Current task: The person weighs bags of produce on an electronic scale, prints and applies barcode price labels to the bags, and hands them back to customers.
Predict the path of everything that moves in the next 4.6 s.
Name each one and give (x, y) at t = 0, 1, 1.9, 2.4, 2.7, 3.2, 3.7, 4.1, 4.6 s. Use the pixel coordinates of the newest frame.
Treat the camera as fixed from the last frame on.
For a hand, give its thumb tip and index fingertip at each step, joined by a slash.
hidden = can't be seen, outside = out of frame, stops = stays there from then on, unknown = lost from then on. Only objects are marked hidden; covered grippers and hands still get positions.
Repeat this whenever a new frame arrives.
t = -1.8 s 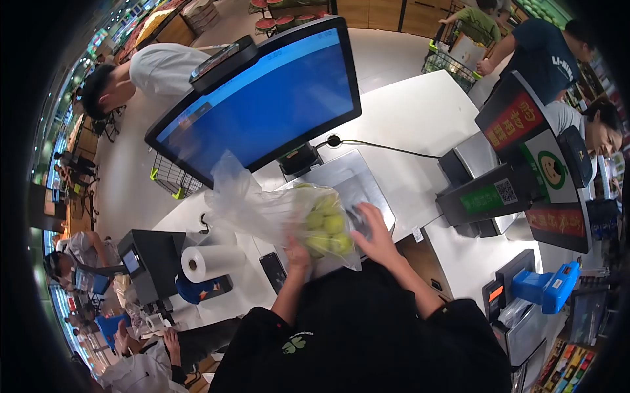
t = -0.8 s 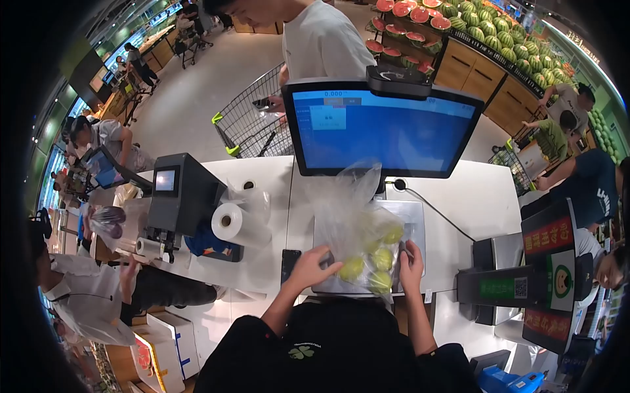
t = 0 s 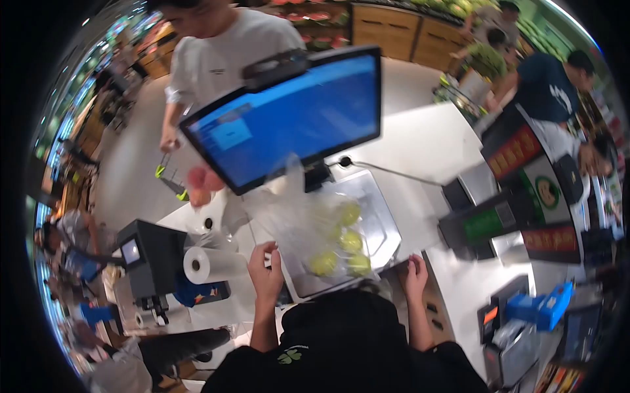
plastic bag of green fruit: (333, 241) (350, 239) (345, 232) (337, 234) (334, 238) (330, 239) (317, 255) (319, 244) (317, 289)
white barcode price label: hidden (403, 255) (402, 248) (359, 240) (361, 236) hidden hidden hidden hidden
left hand: (277, 253)/(273, 245) (310, 231)/(321, 221) (303, 231)/(318, 225) (302, 238)/(314, 228) (303, 239)/(312, 231) (321, 254)/(298, 236) (337, 256)/(327, 248) (339, 250)/(324, 239) (334, 288)/(298, 288)
right hand: (410, 263)/(411, 256) (399, 259)/(403, 250) (401, 253)/(403, 253) (358, 233)/(361, 224) (354, 211)/(359, 190) (312, 248)/(307, 251) (325, 270)/(315, 264) (331, 262)/(321, 247) (277, 283)/(290, 280)

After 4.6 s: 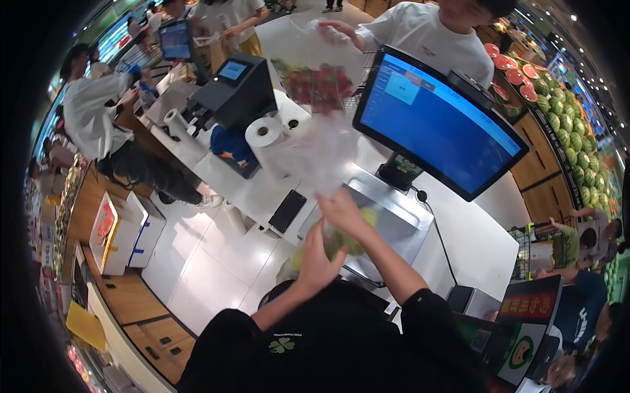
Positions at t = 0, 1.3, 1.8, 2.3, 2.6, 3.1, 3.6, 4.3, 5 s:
plastic bag of green fruit: (335, 236) (208, 155) (206, 150) (221, 177) (269, 166) (338, 152) (310, 105) (292, 104) (293, 110)
plastic bag of dragon fruit: (317, 86) (317, 86) (317, 86) (317, 86) (314, 132) (307, 143) (249, 159) (216, 141) (225, 141)
left hand: (344, 249)/(322, 221) (208, 142)/(208, 141) (204, 134)/(206, 129) (224, 166)/(233, 156) (326, 139)/(309, 97) (287, 135)/(289, 142) (231, 172)/(241, 170) (192, 171)/(202, 163) (197, 167)/(205, 166)
right hand: (315, 201)/(322, 211) (185, 117)/(186, 112) (183, 117)/(186, 112) (207, 146)/(214, 133) (274, 166)/(270, 159) (373, 109)/(361, 133) (329, 67)/(329, 66) (290, 86)/(289, 82) (284, 93)/(285, 92)

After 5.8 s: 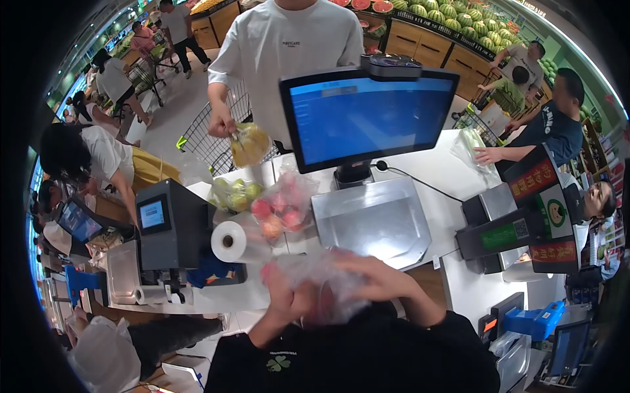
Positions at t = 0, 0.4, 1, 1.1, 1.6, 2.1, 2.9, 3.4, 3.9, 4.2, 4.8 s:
plastic bag of dragon fruit: (323, 290) (386, 232) (385, 221) (383, 222) (378, 221) (372, 227) (380, 213) (380, 228) (388, 228) (381, 231) (375, 241)
white barcode price label: hidden hidden hidden hidden hidden hidden hidden hidden (429, 252) (439, 248) (403, 215)
left hand: (305, 278)/(317, 263) (400, 208)/(404, 204) (418, 206)/(418, 204) (416, 211)/(414, 209) (414, 234)/(415, 219) (357, 151)/(357, 121) (433, 249)/(431, 200) (416, 220)/(411, 210) (414, 225)/(402, 227) (406, 241)/(398, 245) (398, 262)/(394, 265)
right hand: (350, 300)/(331, 261) (424, 192)/(417, 193) (441, 186)/(433, 189) (442, 191)/(433, 193) (452, 206)/(442, 203) (460, 219)/(452, 215) (440, 233)/(437, 217) (456, 235)/(450, 235) (429, 256)/(431, 254) (440, 250)/(442, 250) (401, 215)/(406, 210)

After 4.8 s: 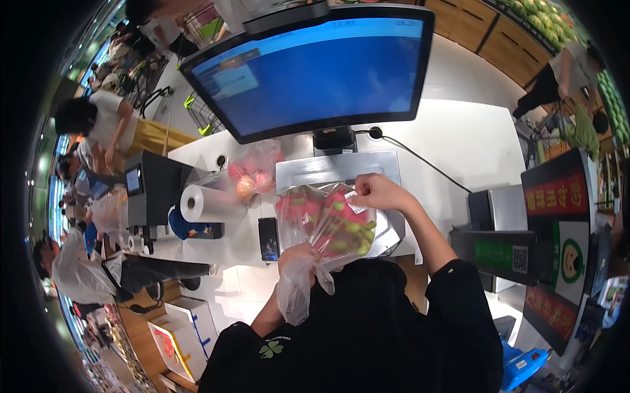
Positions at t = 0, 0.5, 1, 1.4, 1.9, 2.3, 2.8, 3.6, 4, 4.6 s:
plastic bag of dragon fruit: (325, 224) (322, 222) (314, 223) (308, 243) (255, 307) (197, 316) (164, 276) (157, 263) (159, 266) (156, 277)
white barcode price label: (355, 201) (355, 202) (349, 213) (321, 264) (288, 321) hidden hidden hidden hidden hidden
left hand: (321, 260)/(311, 263) (322, 261)/(311, 263) (324, 261)/(327, 239) (319, 246)/(309, 220) (292, 372)/(304, 359) (228, 311)/(220, 283) (165, 261)/(156, 258) (154, 247)/(152, 247) (162, 255)/(159, 253) (141, 243)/(141, 234)
right hand: (350, 202)/(362, 196) (361, 184)/(365, 160) (314, 275)/(298, 250) (304, 227)/(294, 216) (244, 255)/(238, 245) (172, 299)/(167, 285) (146, 260)/(150, 254) (136, 242)/(136, 237) (142, 251)/(145, 245) (109, 237)/(118, 232)

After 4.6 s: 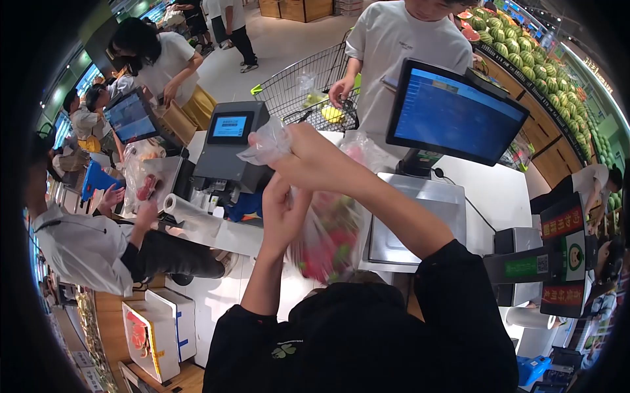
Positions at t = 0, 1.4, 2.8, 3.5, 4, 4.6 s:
plastic bag of dragon fruit: (325, 231) (355, 128) (320, 34) hidden hidden hidden
plastic bag of red apples: (362, 152) (362, 152) (350, 152) (447, 204) (465, 209) (450, 214)
left hand: (308, 185)/(310, 176) (348, 100)/(350, 99) (336, 220)/(331, 213) (397, 220)/(392, 225) (423, 222)/(421, 209) (438, 247)/(436, 216)
right hand: (264, 155)/(272, 158) (376, 171)/(372, 166) (360, 161)/(360, 157) (467, 192)/(472, 187) (437, 211)/(438, 201) (448, 249)/(453, 232)

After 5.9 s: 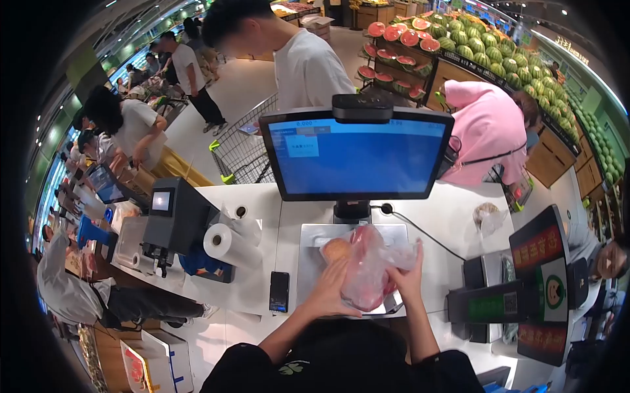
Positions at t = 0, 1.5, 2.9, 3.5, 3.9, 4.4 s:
plastic bag of red apples: (359, 267) (374, 274) (350, 273) (350, 272) (349, 270) (329, 294)
white barcode price label: hidden (406, 310) (371, 275) hidden hidden hidden
left hand: (361, 313)/(352, 259) (345, 262)/(347, 251) (309, 265)/(324, 270) (348, 266)/(353, 250) (330, 286)/(326, 269) (323, 301)/(312, 283)
right hand: (388, 266)/(411, 241) (406, 309)/(409, 308) (372, 266)/(375, 255) (327, 271)/(327, 249) (333, 274)/(326, 260) (308, 269)/(297, 260)

